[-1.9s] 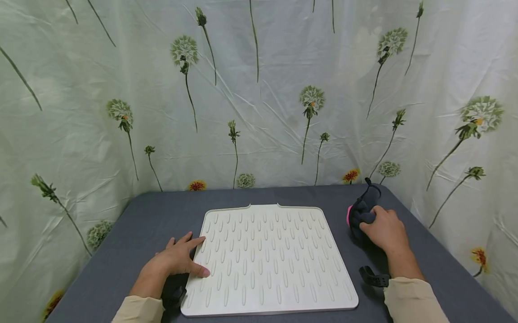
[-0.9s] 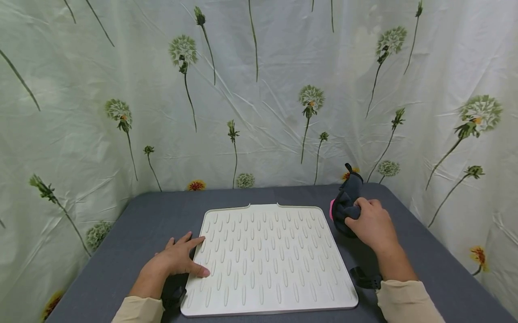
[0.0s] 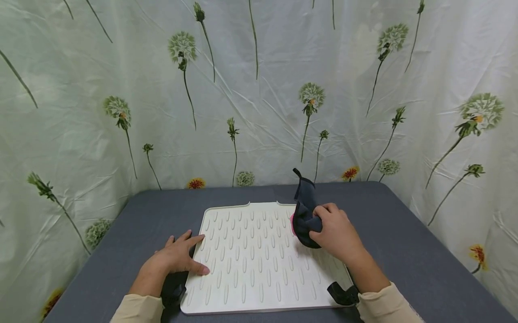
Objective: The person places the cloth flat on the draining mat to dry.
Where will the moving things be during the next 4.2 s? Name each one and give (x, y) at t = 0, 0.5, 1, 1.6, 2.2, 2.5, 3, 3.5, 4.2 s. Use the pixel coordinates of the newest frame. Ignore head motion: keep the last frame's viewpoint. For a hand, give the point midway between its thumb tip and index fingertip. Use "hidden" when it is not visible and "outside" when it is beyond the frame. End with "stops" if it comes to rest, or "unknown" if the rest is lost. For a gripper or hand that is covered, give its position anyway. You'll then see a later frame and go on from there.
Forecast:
dark blue cloth with pink underside: (305, 218) (279, 238) (264, 253) (263, 261) (266, 259) (274, 258) stops
right hand: (311, 228) (287, 249) (274, 264) (268, 271) (268, 260) (289, 236) (303, 234) (301, 235) (298, 239)

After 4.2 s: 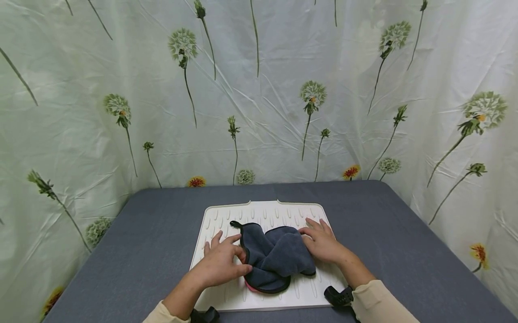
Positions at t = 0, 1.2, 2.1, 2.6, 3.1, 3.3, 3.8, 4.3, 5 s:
left hand: (244, 273) (239, 272) (226, 267) (219, 265) (216, 265) (214, 264) (210, 263) (207, 260) (216, 251)
right hand: (299, 238) (304, 247) (316, 243) (321, 242) (322, 243) (323, 242) (325, 242) (328, 243) (327, 246)

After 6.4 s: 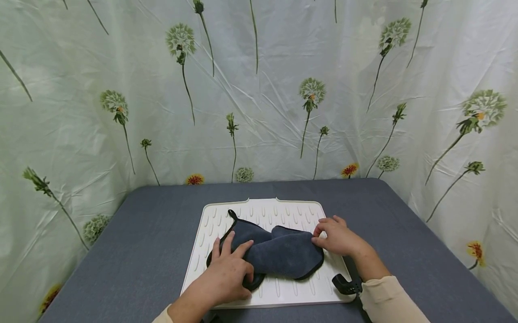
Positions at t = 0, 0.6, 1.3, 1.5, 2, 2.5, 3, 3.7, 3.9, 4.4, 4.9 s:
dark blue cloth with pink underside: (270, 254) (271, 253) (273, 253) (273, 253) (273, 253) (273, 257) (271, 259) (266, 265) stops
left hand: (247, 296) (237, 288) (217, 284) (213, 282) (209, 283) (209, 287) (204, 285) (212, 274) (214, 258) (224, 233) (244, 222)
right hand: (312, 244) (318, 244) (327, 246) (328, 247) (330, 251) (331, 257) (330, 263) (327, 254) (322, 243) (307, 233) (292, 232)

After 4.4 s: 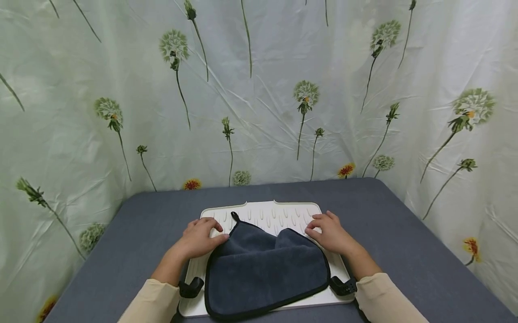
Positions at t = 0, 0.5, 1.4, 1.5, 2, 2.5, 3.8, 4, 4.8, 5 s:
left hand: (222, 237) (242, 226) (244, 231) (244, 231) (241, 228) (237, 224) (221, 213) (220, 212) (215, 207) (212, 208)
right hand: (305, 235) (290, 234) (294, 237) (295, 237) (299, 240) (306, 243) (319, 252) (320, 251) (316, 244) (315, 244)

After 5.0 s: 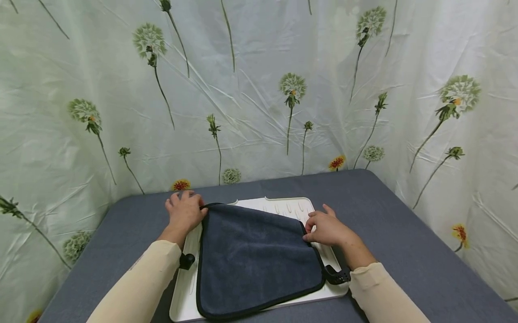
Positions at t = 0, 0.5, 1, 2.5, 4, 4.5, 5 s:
left hand: (201, 208) (190, 225) (205, 254) (205, 275) stops
right hand: (306, 241) (310, 231) (298, 217) (275, 230) (285, 212) (286, 208) (287, 214)

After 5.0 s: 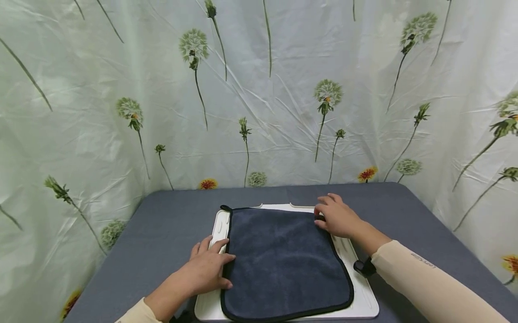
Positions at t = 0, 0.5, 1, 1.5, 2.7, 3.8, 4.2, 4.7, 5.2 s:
left hand: (231, 276) (242, 303) outside (220, 318) (228, 253) (236, 217) (236, 218) (234, 211) (230, 209)
right hand: (314, 222) (327, 262) (348, 290) (352, 297) (345, 258) (324, 227) (322, 224) (323, 220) (325, 213)

